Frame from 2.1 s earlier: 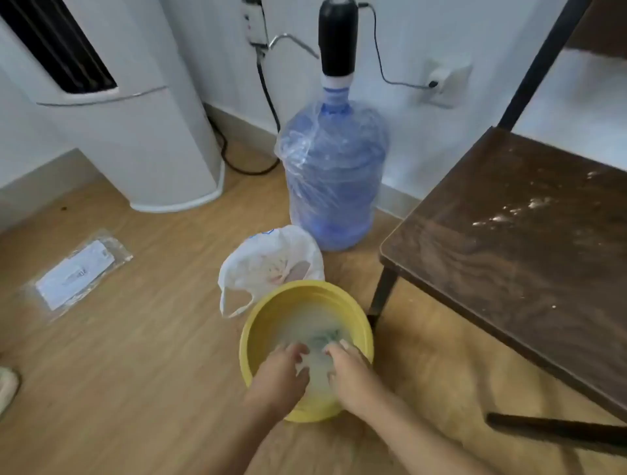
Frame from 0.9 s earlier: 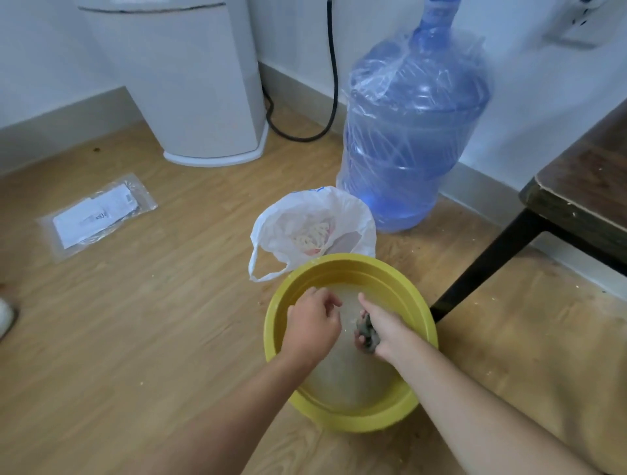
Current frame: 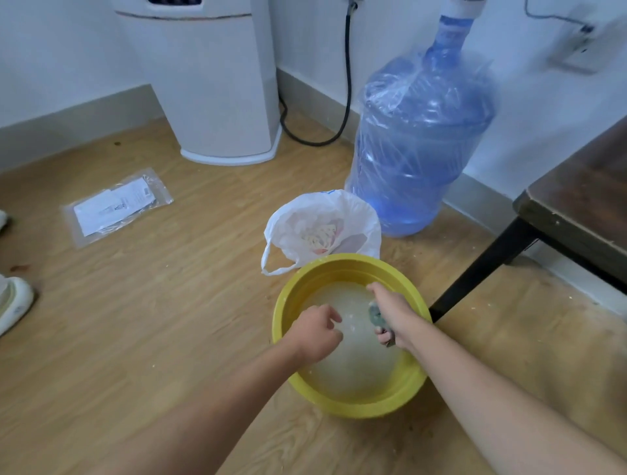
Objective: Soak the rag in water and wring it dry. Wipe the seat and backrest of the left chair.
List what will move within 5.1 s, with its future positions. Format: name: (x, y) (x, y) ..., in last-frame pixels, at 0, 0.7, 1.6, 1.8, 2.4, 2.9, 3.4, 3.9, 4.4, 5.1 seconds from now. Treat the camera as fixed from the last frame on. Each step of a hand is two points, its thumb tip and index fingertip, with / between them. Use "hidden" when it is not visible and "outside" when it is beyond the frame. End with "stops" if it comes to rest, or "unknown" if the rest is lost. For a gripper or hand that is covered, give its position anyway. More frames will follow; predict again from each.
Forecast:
small green rag: (379, 318) outside outside outside outside outside outside outside outside outside
left hand: (336, 331)/(340, 318) (588, 110)/(566, 138) (608, 148)/(594, 138) (613, 149)/(593, 142) (610, 144)/(589, 154) (606, 157)/(576, 163) (591, 150)/(585, 157) (565, 155)/(575, 153) (598, 107)/(606, 112) outside
right hand: (371, 292)/(373, 306) outside outside outside outside outside outside outside outside outside

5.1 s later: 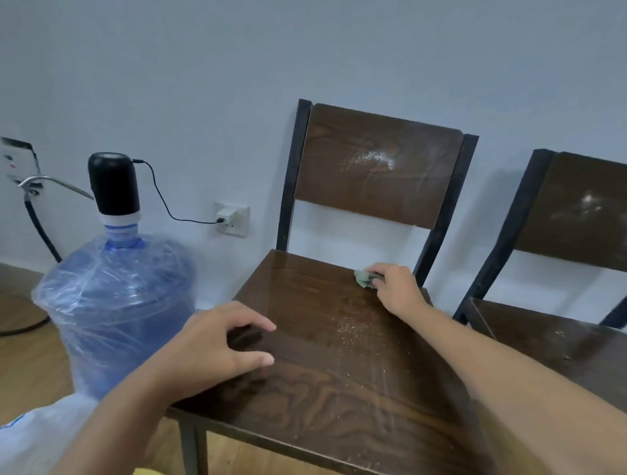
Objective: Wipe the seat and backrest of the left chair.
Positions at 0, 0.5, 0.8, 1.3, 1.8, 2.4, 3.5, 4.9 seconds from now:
small green rag: (365, 279) (395, 435) (352, 280) (389, 429) (406, 309) (433, 318) (324, 446) (406, 255)
left hand: (273, 361)/(275, 330) (300, 379)/(306, 346) (293, 381)/(300, 341) (295, 380)/(302, 342) (310, 358)/(317, 326) (332, 379)/(339, 343) (263, 362)/(274, 333) (295, 215)/(297, 213)
right hand: (376, 281)/(364, 274) (411, 418)/(379, 413) (362, 280)/(350, 276) (400, 407)/(373, 403) (418, 309)/(401, 300) (440, 314)/(423, 309) (348, 443)/(315, 434) (413, 254)/(389, 249)

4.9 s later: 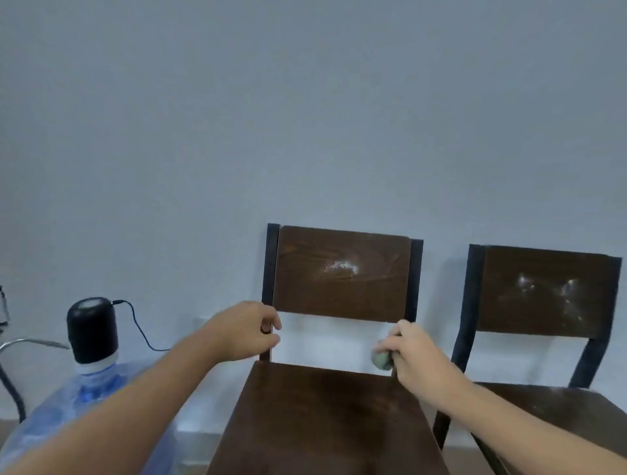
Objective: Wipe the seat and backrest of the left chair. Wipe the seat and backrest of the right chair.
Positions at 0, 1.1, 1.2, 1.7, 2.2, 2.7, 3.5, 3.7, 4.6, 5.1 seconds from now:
small green rag: (382, 358) (312, 296) (349, 256) (285, 232) (350, 259) (377, 305) (608, 393) (615, 404) (526, 433) outside
left hand: (277, 337)/(279, 329) (272, 258)/(272, 260) (274, 257)/(275, 259) (269, 257)/(269, 259) (268, 258)/(269, 260) (271, 259)/(271, 261) (489, 405)/(482, 376) (490, 410)/(492, 385) (489, 425)/(492, 396) (499, 448)/(511, 420)
right hand: (388, 356)/(367, 356) (327, 306)/(315, 301) (360, 272)/(347, 260) (294, 245)/(286, 237) (358, 270)/(349, 262) (391, 319)/(376, 308) (617, 395)/(618, 390) (623, 403)/(624, 406) (533, 430)/(513, 414) outside

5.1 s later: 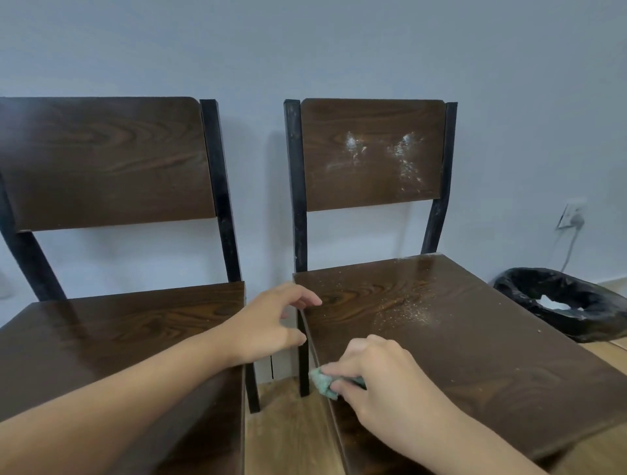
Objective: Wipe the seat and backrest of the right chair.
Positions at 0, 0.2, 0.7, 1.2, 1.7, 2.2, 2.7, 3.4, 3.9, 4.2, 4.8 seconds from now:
small green rag: (328, 382) (329, 417) (443, 275) (327, 404) (451, 306) (393, 352) (344, 323) (552, 314) (534, 315) (454, 357) (502, 398)
left hand: (305, 334)/(323, 301) (304, 333)/(323, 303) (317, 317)/(334, 292) (305, 321)/(317, 297) (314, 325)/(324, 301) (315, 325)/(326, 301) (304, 322)/(313, 291) (344, 363)/(364, 329) (339, 366)/(359, 331) (343, 369)/(365, 338) (324, 390)/(333, 342)
right hand: (329, 370)/(311, 366) (326, 408)/(304, 402) (448, 276)/(445, 280) (325, 401)/(308, 391) (460, 314)/(452, 310) (393, 352)/(379, 346) (349, 316)/(338, 308) (554, 310)/(550, 316) (539, 321)/(532, 314) (453, 361)/(444, 350) (503, 404)/(495, 395)

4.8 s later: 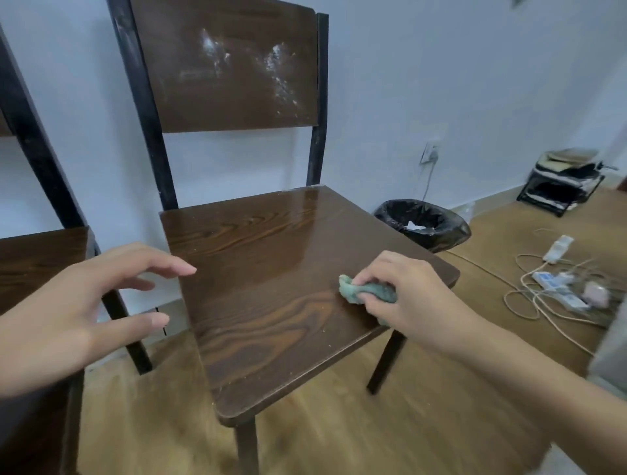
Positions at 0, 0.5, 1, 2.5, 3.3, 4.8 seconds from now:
small green rag: (361, 291) (392, 222) (292, 273) (156, 267) (367, 194) (328, 176)
left hand: (173, 310)/(192, 264) (191, 290)/(208, 246) (187, 267)/(204, 235) (155, 132)/(143, 118) (155, 135)/(148, 125) (152, 137)/(146, 130)
right hand: (362, 296)/(355, 290) (398, 221)/(390, 225) (290, 268)/(285, 269) (161, 257)/(144, 257) (375, 191)/(365, 196) (343, 182)/(335, 187)

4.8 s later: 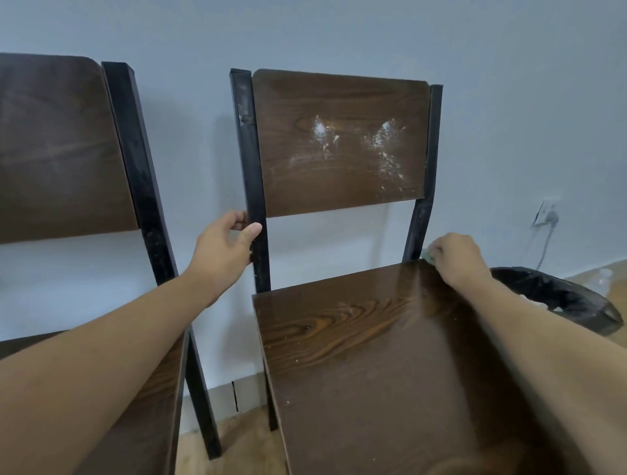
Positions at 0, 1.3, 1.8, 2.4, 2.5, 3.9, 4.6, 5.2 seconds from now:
small green rag: (430, 256) (259, 441) (421, 272) (536, 301) (457, 293) (395, 410) (383, 222) (303, 120)
left hand: (253, 223)/(246, 213) (255, 225)/(243, 214) (252, 226)/(245, 217) (256, 223)/(247, 216) (252, 222)/(241, 214) (256, 227)/(253, 224) (259, 238)/(256, 237) (253, 227)/(246, 227)
right hand: (449, 263)/(441, 271) (245, 439)/(241, 444) (428, 273)/(422, 278) (535, 283)/(526, 285) (467, 294)/(456, 290) (395, 397)/(367, 394) (387, 207)/(382, 200) (307, 135)/(306, 118)

